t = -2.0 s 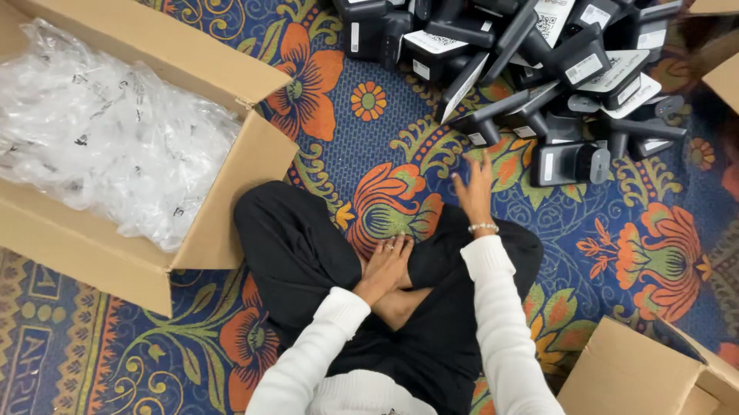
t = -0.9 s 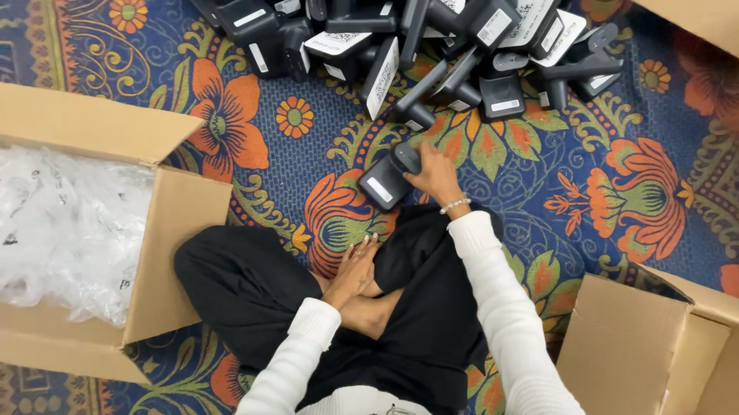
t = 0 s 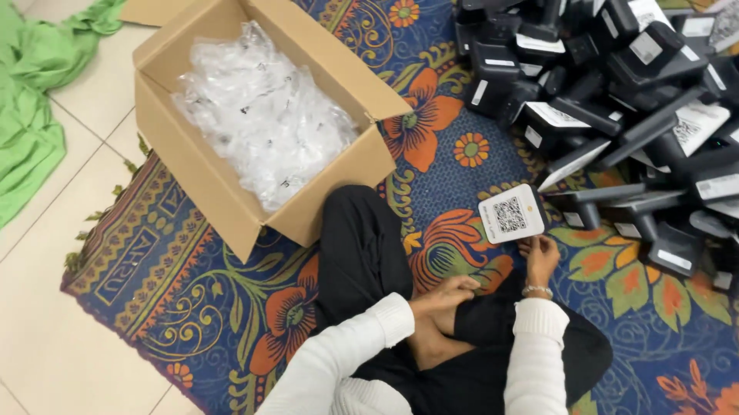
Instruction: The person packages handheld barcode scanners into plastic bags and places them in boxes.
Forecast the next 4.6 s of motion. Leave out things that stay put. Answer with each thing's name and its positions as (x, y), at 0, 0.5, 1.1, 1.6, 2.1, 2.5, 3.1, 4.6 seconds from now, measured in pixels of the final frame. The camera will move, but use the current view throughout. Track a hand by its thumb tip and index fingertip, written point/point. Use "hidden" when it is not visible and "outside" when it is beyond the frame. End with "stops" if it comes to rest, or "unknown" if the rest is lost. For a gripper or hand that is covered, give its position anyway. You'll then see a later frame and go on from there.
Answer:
clear plastic bag: hidden hidden (267, 89) (351, 109) (412, 161) (493, 227) (479, 284) (477, 253)
left hand: (473, 295)/(480, 285) (290, 153)/(293, 142) (272, 106)/(274, 97) (364, 149)/(371, 130) (451, 206)/(459, 193) (505, 296)/(508, 291) (501, 269)/(505, 243) (464, 215)/(460, 214)
right hand: (535, 233)/(535, 234) (533, 239)/(537, 240) (534, 239)/(541, 231) (536, 241)/(544, 233) (536, 251)/(544, 247) (530, 277)/(503, 265) (480, 277)/(480, 267) (505, 264)/(514, 254)

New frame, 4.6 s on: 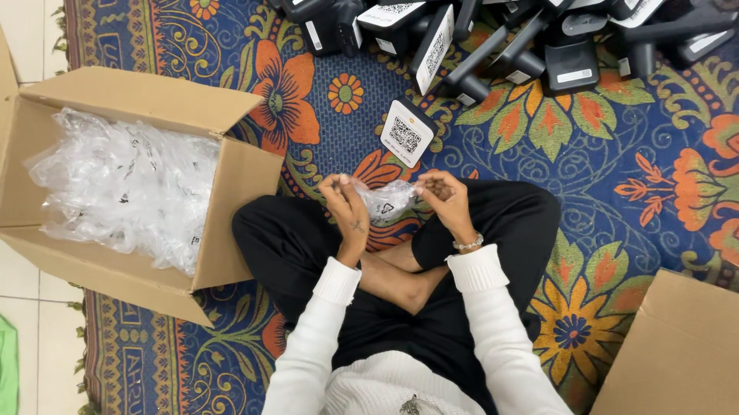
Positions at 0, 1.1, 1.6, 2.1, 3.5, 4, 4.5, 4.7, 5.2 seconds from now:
clear plastic bag: (385, 201) (389, 222) (373, 203) (381, 210) (497, 222) (494, 210) (489, 205) stops
left hand: (346, 179)/(344, 179) (414, 190)/(410, 188) (398, 206)/(389, 188) (335, 168)/(352, 168) (436, 193)/(434, 172) (436, 189)/(426, 166) (422, 188)/(413, 166) stops
right hand: (419, 191)/(421, 177) (426, 179)/(439, 160) (415, 211)/(420, 182) (444, 177)/(438, 169) (570, 247)/(567, 241) (515, 255)/(534, 242) (563, 245)/(565, 245) (564, 248)/(569, 244) (571, 251)/(565, 248)

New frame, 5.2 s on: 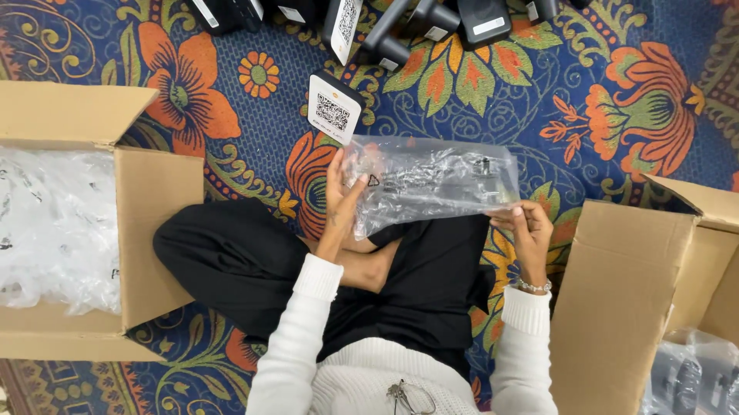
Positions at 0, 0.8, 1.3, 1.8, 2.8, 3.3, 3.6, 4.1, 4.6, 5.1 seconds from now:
clear plastic bag: (431, 182) (408, 184) (405, 187) (403, 191) (401, 189) (401, 197) (405, 197) (402, 198) (398, 198) (409, 199)
left hand: (363, 176)/(347, 153) (333, 177)/(329, 174) (332, 183)/(327, 177) (332, 192)/(336, 177) (341, 190)/(333, 171) (350, 212)/(338, 191) (349, 210)/(336, 189) (347, 213)/(336, 192) (339, 210)/(325, 188) (347, 209)/(335, 188)
right hand: (515, 209)/(509, 207) (482, 209)/(485, 207) (473, 217)/(477, 206) (480, 211)/(451, 186) (456, 204)/(468, 175) (473, 163)/(478, 162) (488, 164)/(488, 165) (472, 162)/(479, 160) (473, 168)/(475, 165) (486, 178)/(495, 178)

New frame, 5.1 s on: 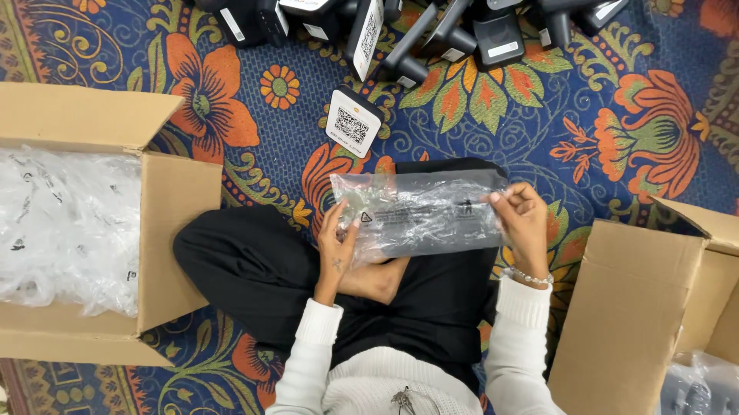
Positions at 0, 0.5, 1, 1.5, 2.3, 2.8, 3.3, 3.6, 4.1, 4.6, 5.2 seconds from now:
black scanner with white QR code face: (353, 122) (353, 122) (353, 122) (353, 122) (354, 120) (450, 148) (415, 190) (415, 169) (367, 182) (349, 174) (353, 165)
clear plastic bag: (418, 213) (423, 221) (402, 196) (398, 189) (288, 156) (314, 154) (319, 159) (321, 164) (326, 173) (354, 173) (368, 179)
left hand: (357, 222)/(346, 200) (352, 217)/(351, 203) (447, 227)/(439, 197) (453, 230)/(452, 211) (331, 191)/(328, 159) (337, 197)/(340, 151) (366, 213)/(378, 157) (373, 217)/(379, 163) (390, 217)/(401, 169) (418, 208)/(426, 171) (426, 239)/(430, 227)
right hand: (494, 196)/(502, 197) (467, 217)/(474, 201) (431, 244)/(448, 194) (428, 222)/(433, 194) (347, 106)/(352, 72) (480, 132)/(466, 128) (435, 147)/(413, 142) (438, 145)/(425, 141) (402, 174)/(400, 157) (403, 173)/(393, 163) (370, 183)/(379, 152)

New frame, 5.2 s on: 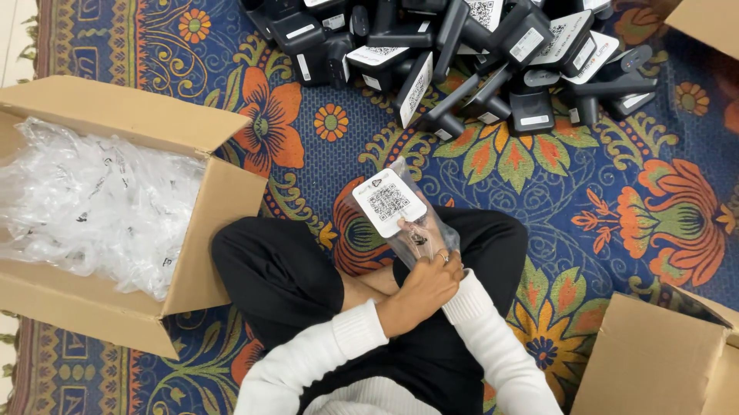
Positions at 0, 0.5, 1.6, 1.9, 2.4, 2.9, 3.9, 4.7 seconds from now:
black scanner with white QR code face: (389, 203) (387, 198) (396, 200) (398, 197) (391, 200) (393, 193) (429, 207) (679, 413)
clear plastic bag: (402, 217) (390, 206) (398, 198) (399, 195) (390, 201) (392, 194) (429, 204) (676, 408)
left hand: (449, 279)/(453, 268) (405, 246)/(410, 227) (360, 209)/(357, 202) (364, 198)/(357, 204) (368, 206)/(390, 184) (391, 218)/(384, 189) (398, 229)/(388, 227) (587, 365)/(598, 347)
right hand: (403, 220)/(414, 195) (400, 212)/(410, 192) (432, 208)/(449, 201) (430, 199)/(445, 201) (422, 224)/(415, 217) (421, 220)/(416, 210) (436, 234)/(448, 211) outside

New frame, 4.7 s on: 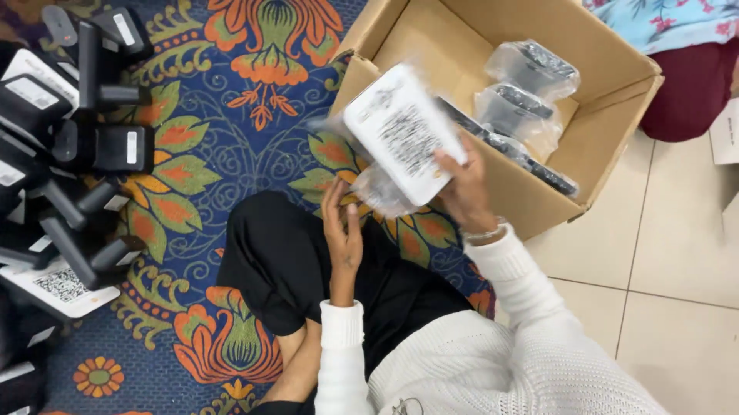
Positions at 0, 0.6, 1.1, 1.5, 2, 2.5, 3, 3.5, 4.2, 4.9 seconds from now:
black scanner with white QR code face: (404, 135) (576, 142) (551, 147) (548, 143) hidden hidden hidden hidden hidden hidden
clear plastic bag: (395, 142) (571, 145) (550, 148) (547, 145) hidden hidden hidden hidden hidden hidden
black scanner with white QR code face: (104, 259) (104, 259) (104, 259) (104, 259) (104, 259) (104, 259) (123, 280) (152, 280) (158, 318) (160, 309)
left hand: (354, 204)/(342, 185) (370, 223)/(362, 210) (370, 228)/(361, 212) (363, 226)/(359, 219) (358, 234)/(355, 225) (275, 309)/(237, 318) (272, 309)/(245, 320) (272, 306)/(246, 319) (260, 312)/(238, 323) outside
right hand: (439, 152)/(445, 124) (606, 146)/(603, 141) (577, 136)/(574, 143) (539, 140)/(572, 127) (526, 137)/(557, 117) (201, 283)/(180, 264) (164, 274)/(128, 273) (194, 298)/(161, 268) (169, 332)/(138, 319) (213, 295)/(208, 284)

